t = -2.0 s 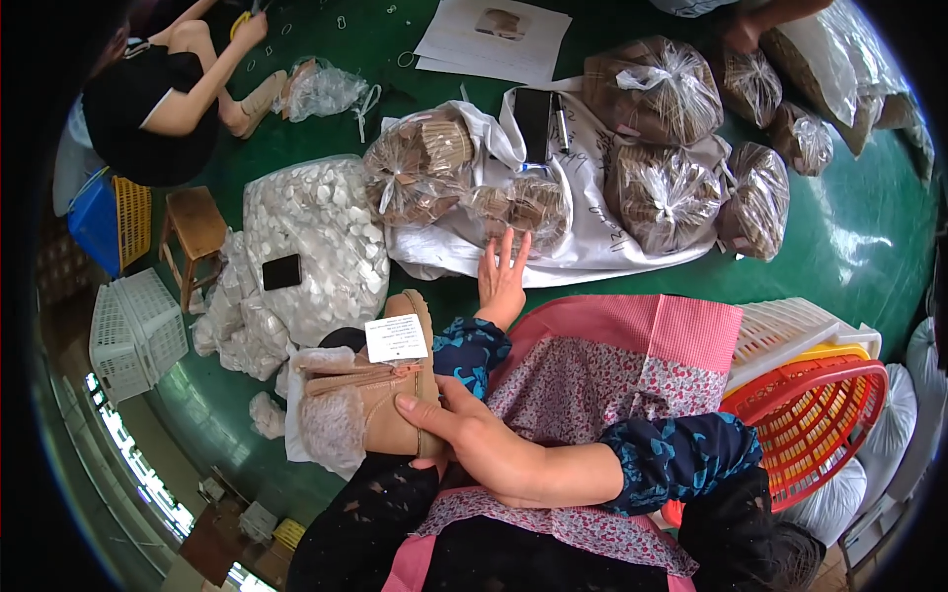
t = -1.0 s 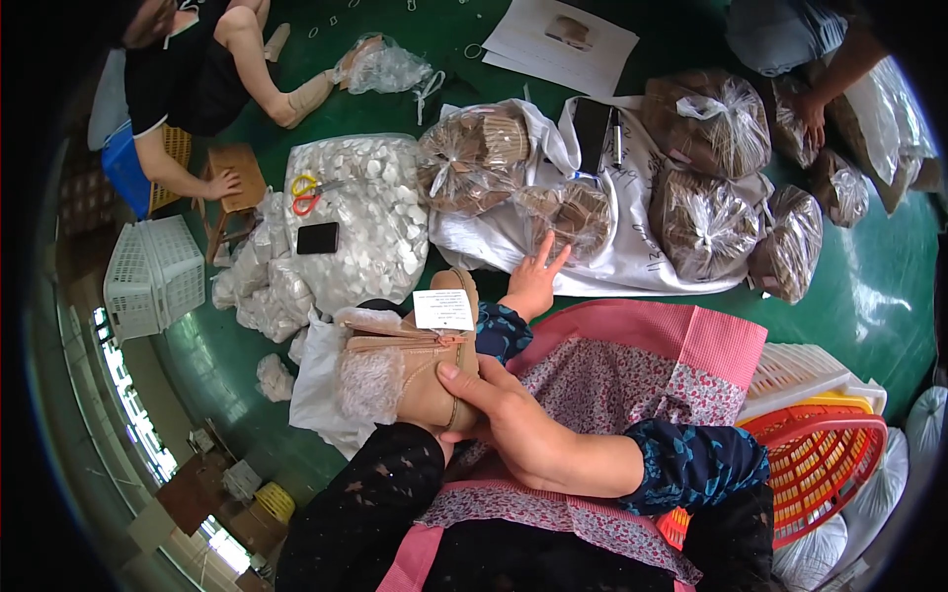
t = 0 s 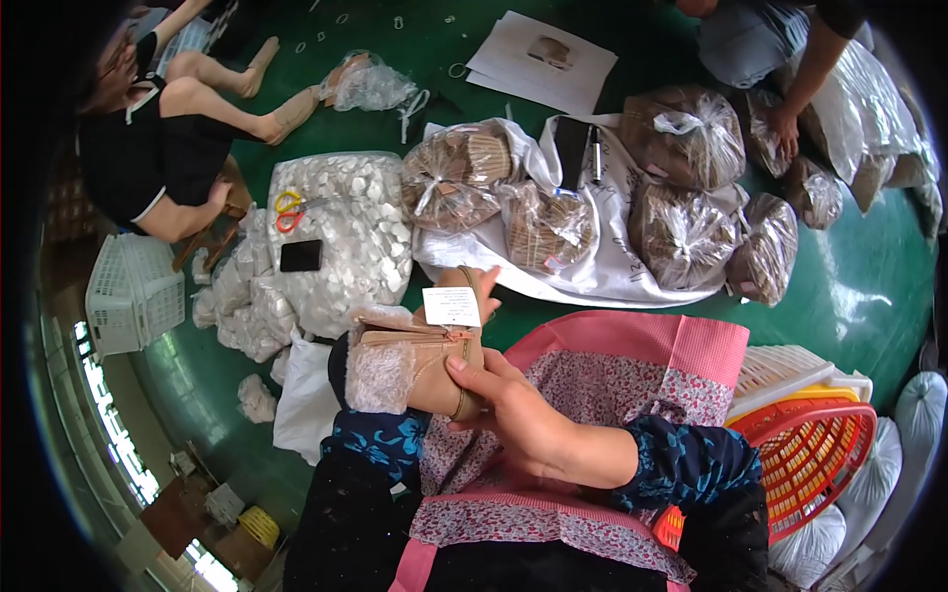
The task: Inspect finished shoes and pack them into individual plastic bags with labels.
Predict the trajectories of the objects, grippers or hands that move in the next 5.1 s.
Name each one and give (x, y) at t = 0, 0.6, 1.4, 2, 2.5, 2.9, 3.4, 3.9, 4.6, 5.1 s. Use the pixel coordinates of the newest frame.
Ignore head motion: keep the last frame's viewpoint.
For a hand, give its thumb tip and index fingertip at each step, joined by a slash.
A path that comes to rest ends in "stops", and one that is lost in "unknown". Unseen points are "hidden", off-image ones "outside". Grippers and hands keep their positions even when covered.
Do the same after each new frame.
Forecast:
tan fur-cuffed ankle boot: (427, 360) (517, 234) (484, 230) (473, 219) (447, 198) (459, 214) (479, 215) (463, 211) (470, 215) (482, 209)
left hand: (495, 302)/(497, 267) (436, 213)/(450, 215) (444, 249)/(453, 231) (443, 239)/(467, 228) (441, 238)/(455, 212) (459, 255)/(464, 236) (481, 252)/(469, 234) (454, 251)/(455, 229) (456, 251)/(455, 233) (461, 243)/(460, 220)
right hand: (454, 355)/(446, 357) (531, 264)/(566, 225) (493, 250)/(526, 213) (487, 264)/(523, 213) (484, 214)/(506, 176) (490, 193)/(497, 183) (517, 187)/(517, 177) (505, 186)/(510, 179) (513, 195)/(523, 195) (525, 182)/(524, 174)

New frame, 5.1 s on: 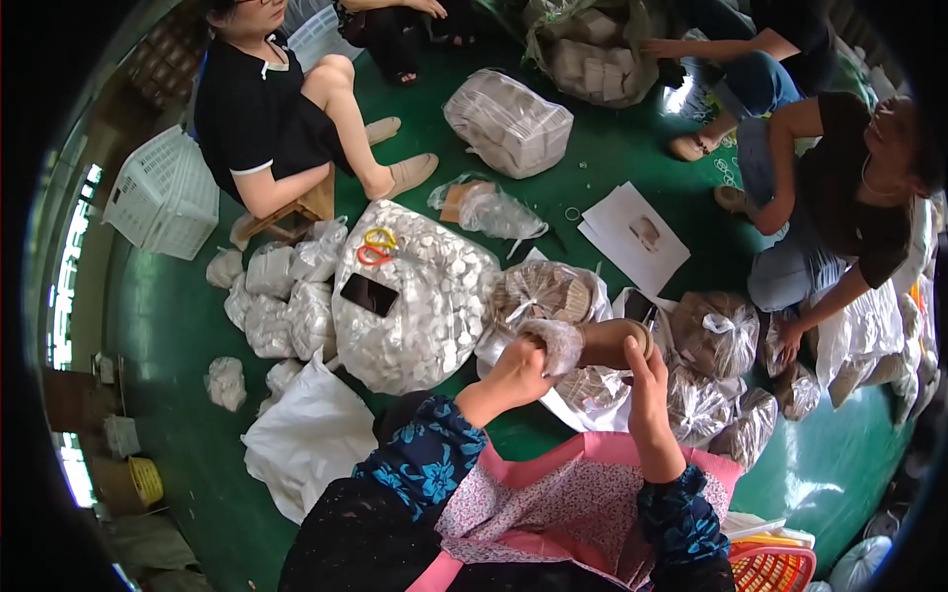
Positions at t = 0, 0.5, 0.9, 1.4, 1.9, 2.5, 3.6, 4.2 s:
tan fur-cuffed ankle boot: (590, 345) (580, 331) (584, 336) (588, 335) (588, 330) (582, 333) (567, 337) (569, 338)
left hand: (558, 363)/(565, 346) (565, 378)/(572, 347) (571, 382)/(577, 356) (570, 370)/(569, 336) (571, 374)/(567, 344) (570, 362)/(544, 303) (546, 340)/(543, 323) (508, 302)/(535, 319)
right hand: (635, 339)/(627, 332) (604, 358)/(593, 336) (597, 360)/(588, 349) (601, 355)/(590, 349) (604, 354)/(598, 345) (602, 353)/(576, 352) (585, 365)/(582, 340) (593, 363)/(581, 341)

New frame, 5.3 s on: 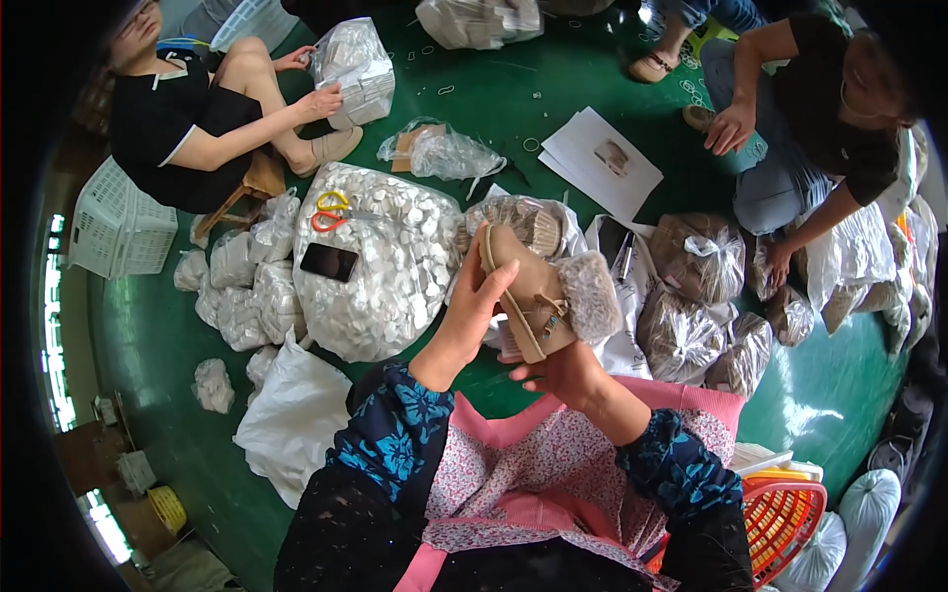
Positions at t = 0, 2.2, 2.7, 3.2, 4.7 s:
tan fur-cuffed ankle boot: (544, 295) (531, 295) (529, 294) (539, 288) (508, 289)
left hand: (511, 264)/(486, 225) (512, 287)/(505, 274) (507, 288)/(493, 287) (534, 317)/(519, 256) (502, 264)/(471, 226)
right hand: (554, 311)/(511, 332) (557, 311)/(543, 309) (555, 311)/(542, 309) (567, 303)/(553, 298) (539, 359)/(532, 338)

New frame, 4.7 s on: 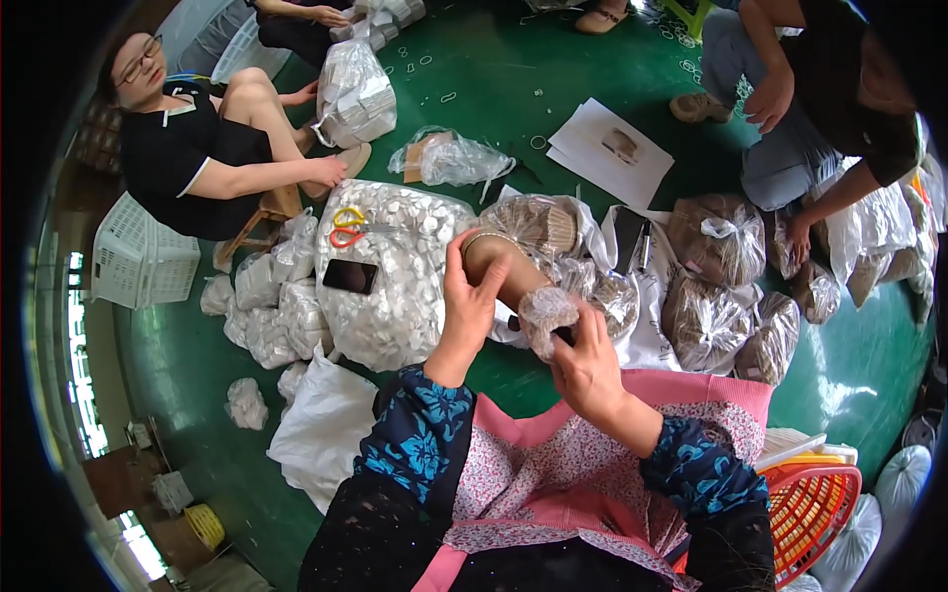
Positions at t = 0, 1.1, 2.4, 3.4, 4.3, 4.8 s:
tan fur-cuffed ankle boot: (521, 287) (492, 328) (543, 276) (571, 280) (561, 271) (556, 268)
left hand: (512, 263)/(480, 228) (451, 265)/(486, 258) (523, 296)/(524, 283) (553, 306)/(551, 282) (527, 279)/(534, 280) (504, 261)/(526, 266)
right hand: (559, 355)/(549, 335) (541, 333)/(522, 348) (576, 295)/(567, 295) (599, 298)/(587, 296) (586, 299)/(588, 290) (579, 302)/(587, 287)

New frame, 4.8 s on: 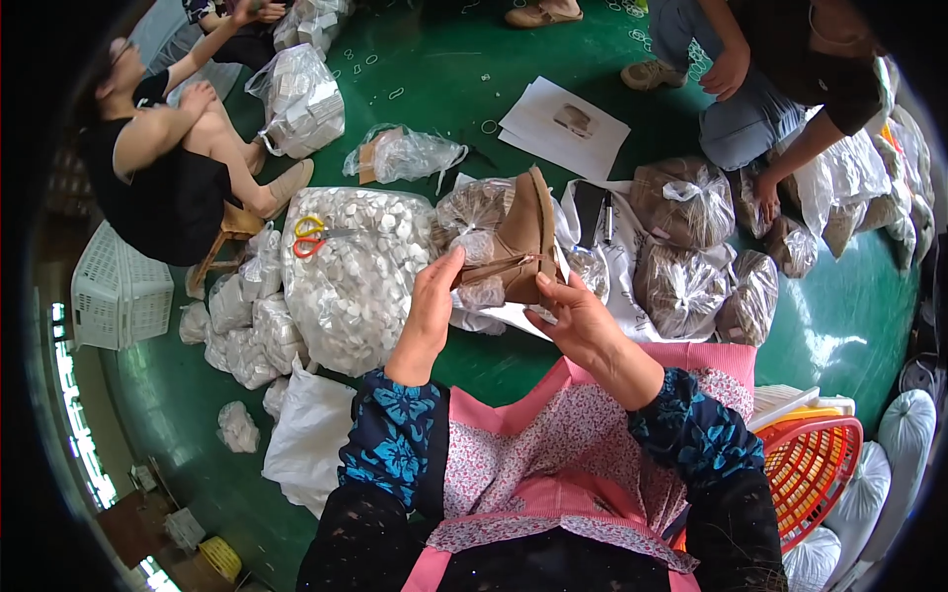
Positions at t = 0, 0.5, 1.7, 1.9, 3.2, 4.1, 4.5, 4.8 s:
tan fur-cuffed ankle boot: (512, 249) (510, 255) (512, 249) (504, 265) (488, 274) (518, 264) (499, 263) (478, 260)
left hand: (457, 248)/(481, 251) (479, 273)/(487, 261) (445, 246)/(449, 221) (476, 253)/(452, 218) (421, 233)/(432, 211) (484, 261)/(448, 203) (442, 236)/(436, 207) (427, 231)/(433, 214)
right hand: (539, 280)/(547, 264) (536, 284)/(546, 267) (531, 293)/(559, 245) (535, 302)/(552, 255) (519, 298)/(533, 262) (549, 270)/(513, 304) (530, 295)/(509, 308) (533, 292)/(528, 259)

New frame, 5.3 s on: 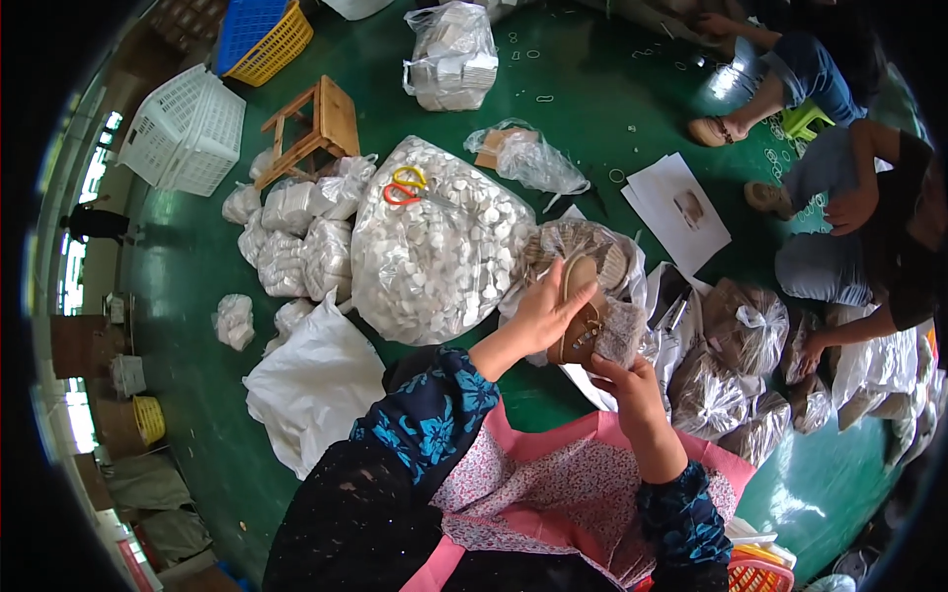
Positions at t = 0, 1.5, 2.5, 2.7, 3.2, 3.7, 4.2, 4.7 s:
tan fur-cuffed ankle boot: (591, 315) (658, 302) (703, 268) (700, 259) stops
left hand: (589, 289)/(558, 257) (576, 276)/(570, 268) (574, 359)/(577, 324) (568, 359)/(569, 325) (568, 364)/(571, 331) (571, 363)/(574, 332) stops
right hand: (599, 357)/(595, 349) (703, 321)/(678, 318) (682, 306)/(707, 290) (607, 353)/(615, 343) (560, 438)/(564, 433) (564, 428)/(568, 423) stops

